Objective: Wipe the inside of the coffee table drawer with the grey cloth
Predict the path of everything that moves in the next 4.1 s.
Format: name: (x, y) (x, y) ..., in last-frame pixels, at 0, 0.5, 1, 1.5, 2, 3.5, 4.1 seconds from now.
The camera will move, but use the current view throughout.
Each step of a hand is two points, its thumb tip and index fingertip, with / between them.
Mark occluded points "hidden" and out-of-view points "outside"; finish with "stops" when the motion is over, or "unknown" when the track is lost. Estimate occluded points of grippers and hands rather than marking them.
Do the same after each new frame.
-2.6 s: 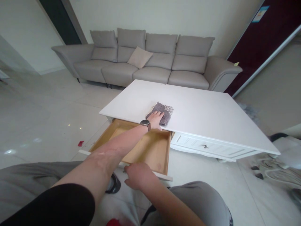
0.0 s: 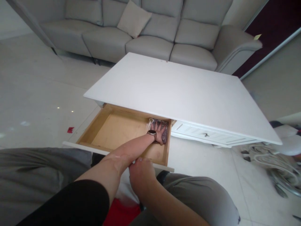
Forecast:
grey patterned cloth: (158, 131) (156, 134) (141, 139) (112, 132) (116, 123) (154, 143) (115, 132)
left hand: (162, 146)/(165, 126) (163, 149)/(163, 130) (141, 154)/(148, 134) (109, 146)/(117, 126) (121, 135)/(123, 117) (156, 160)/(161, 138) (114, 148)/(123, 125)
right hand: (133, 169)/(133, 165) (133, 168)/(131, 164) (132, 174)/(130, 159) (133, 171)/(130, 159) (131, 167)/(130, 157) (131, 170)/(126, 166) (130, 174)/(124, 160)

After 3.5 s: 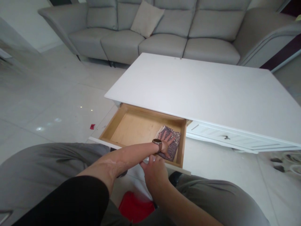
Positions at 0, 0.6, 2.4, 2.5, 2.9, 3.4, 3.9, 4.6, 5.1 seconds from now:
grey patterned cloth: (167, 143) (131, 129) (125, 122) (117, 117) (110, 117) (119, 116) (118, 111) (122, 112) (120, 115)
left hand: (169, 160)/(174, 137) (129, 144)/(137, 124) (121, 117)/(125, 115) (111, 110)/(115, 109) (111, 119)/(114, 114) (117, 126)/(120, 110) (129, 114)/(129, 108) (128, 118)/(130, 115) (117, 125)/(122, 123)
right hand: (148, 168)/(142, 163) (147, 171)/(140, 157) stops

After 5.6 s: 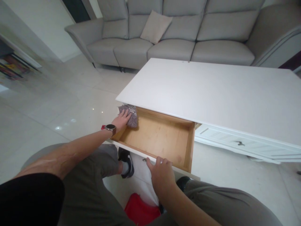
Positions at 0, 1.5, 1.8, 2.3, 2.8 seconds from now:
grey patterned cloth: (128, 116) hidden (120, 123) (129, 117) (128, 134)

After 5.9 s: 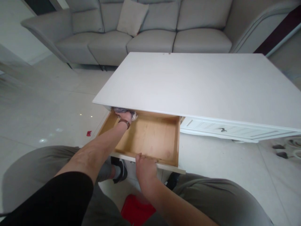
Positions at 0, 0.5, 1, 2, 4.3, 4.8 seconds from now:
grey patterned cloth: (126, 114) (174, 122) (155, 124) (177, 133) (178, 152) (170, 146)
left hand: (130, 110)/(119, 109) (177, 124)/(177, 116) (157, 129)/(163, 124) (176, 142)/(182, 124) (170, 159)/(184, 149) (163, 148)/(178, 143)
right hand: (142, 161)/(140, 154) (146, 164)/(145, 162) (143, 161)/(140, 155) (143, 163)/(142, 159) (142, 160)/(140, 154) (142, 161)/(141, 155)

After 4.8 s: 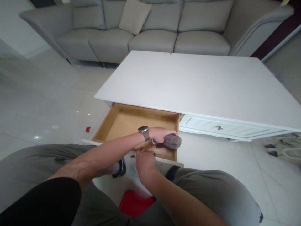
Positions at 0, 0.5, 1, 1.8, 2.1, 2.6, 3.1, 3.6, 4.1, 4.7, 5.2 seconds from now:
grey patterned cloth: (170, 141) (180, 120) (158, 123) (142, 122) (130, 117) (134, 126) (122, 127) (122, 128) (127, 131) (151, 134) (166, 138)
left hand: (163, 143)/(177, 138) (179, 126)/(182, 117) (153, 127)/(161, 118) (138, 125)/(145, 118) (133, 122)/(134, 113) (133, 137)/(139, 119) (112, 138)/(129, 124) (112, 139)/(129, 126) (118, 143)/(134, 129) (144, 147)/(158, 131) (161, 148)/(172, 133)
right hand: (142, 155)/(141, 149) (142, 158)/(140, 155) (142, 155)/(141, 149) (142, 155)/(141, 148) (142, 154)/(141, 149) (142, 155)/(141, 149) (142, 156)/(141, 149) (142, 157)/(140, 152) (142, 157)/(140, 152) (143, 156)/(142, 152) (145, 156)/(144, 157)

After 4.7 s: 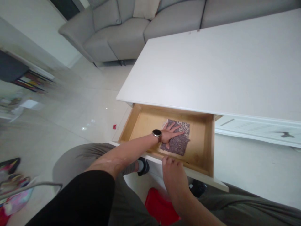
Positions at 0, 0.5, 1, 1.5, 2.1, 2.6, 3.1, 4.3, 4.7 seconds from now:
grey patterned cloth: (175, 137) (194, 143) (165, 136) (146, 130) (147, 122) (159, 124) (193, 139) (165, 136) (165, 136)
left hand: (167, 149)/(183, 132) (186, 153)/(202, 136) (156, 147)/(170, 129) (135, 138)/(150, 125) (145, 124)/(154, 117) (156, 125)/(166, 121) (191, 137)/(201, 138) (140, 160)/(146, 152) (136, 177)/(143, 168)
right hand: (169, 165)/(167, 158) (171, 165)/(169, 163) (170, 165)/(168, 157) (172, 165)/(169, 157) (173, 165)/(168, 159) (172, 165)/(169, 161) (173, 165)/(171, 162) (172, 164)/(170, 157) (164, 155)/(167, 151)

